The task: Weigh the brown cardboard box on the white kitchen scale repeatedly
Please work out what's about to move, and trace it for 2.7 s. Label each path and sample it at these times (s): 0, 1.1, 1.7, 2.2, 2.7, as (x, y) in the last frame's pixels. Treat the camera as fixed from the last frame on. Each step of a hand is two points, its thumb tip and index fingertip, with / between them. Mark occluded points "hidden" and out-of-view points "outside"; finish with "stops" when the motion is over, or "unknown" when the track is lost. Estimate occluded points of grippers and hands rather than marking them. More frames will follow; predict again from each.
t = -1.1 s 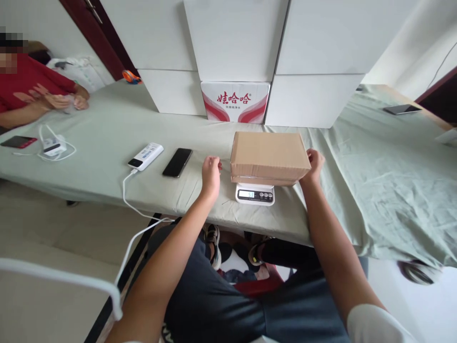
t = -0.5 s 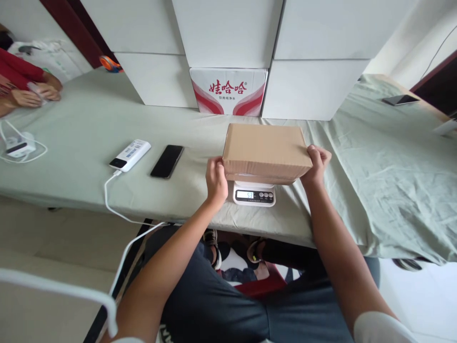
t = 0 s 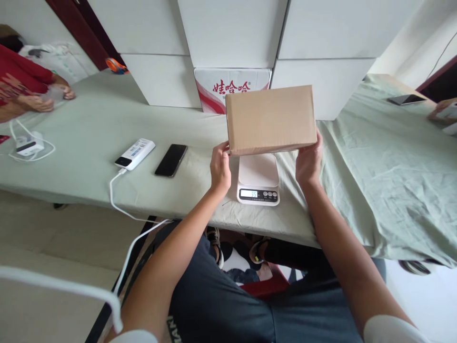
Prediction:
brown cardboard box: (271, 120) (261, 131) stops
left hand: (223, 151)/(230, 143) (216, 139)/(230, 136) (207, 133)/(220, 130) (210, 134)/(223, 135) (216, 134)/(229, 134)
right hand: (314, 145)/(304, 129) (282, 148)/(283, 131) (289, 148)/(299, 130) (288, 148)/(293, 132) unknown

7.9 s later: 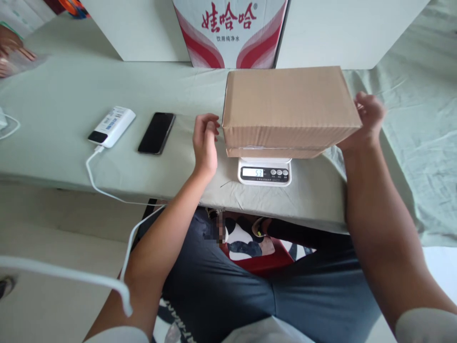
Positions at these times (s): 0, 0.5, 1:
brown cardboard box: (287, 111) (288, 63) (273, 83)
left hand: (212, 114)/(214, 124) (228, 103)/(230, 107) (222, 91)/(232, 84)
right hand: (354, 95)/(339, 113) (344, 89)/(343, 83) (308, 107)/(310, 76)

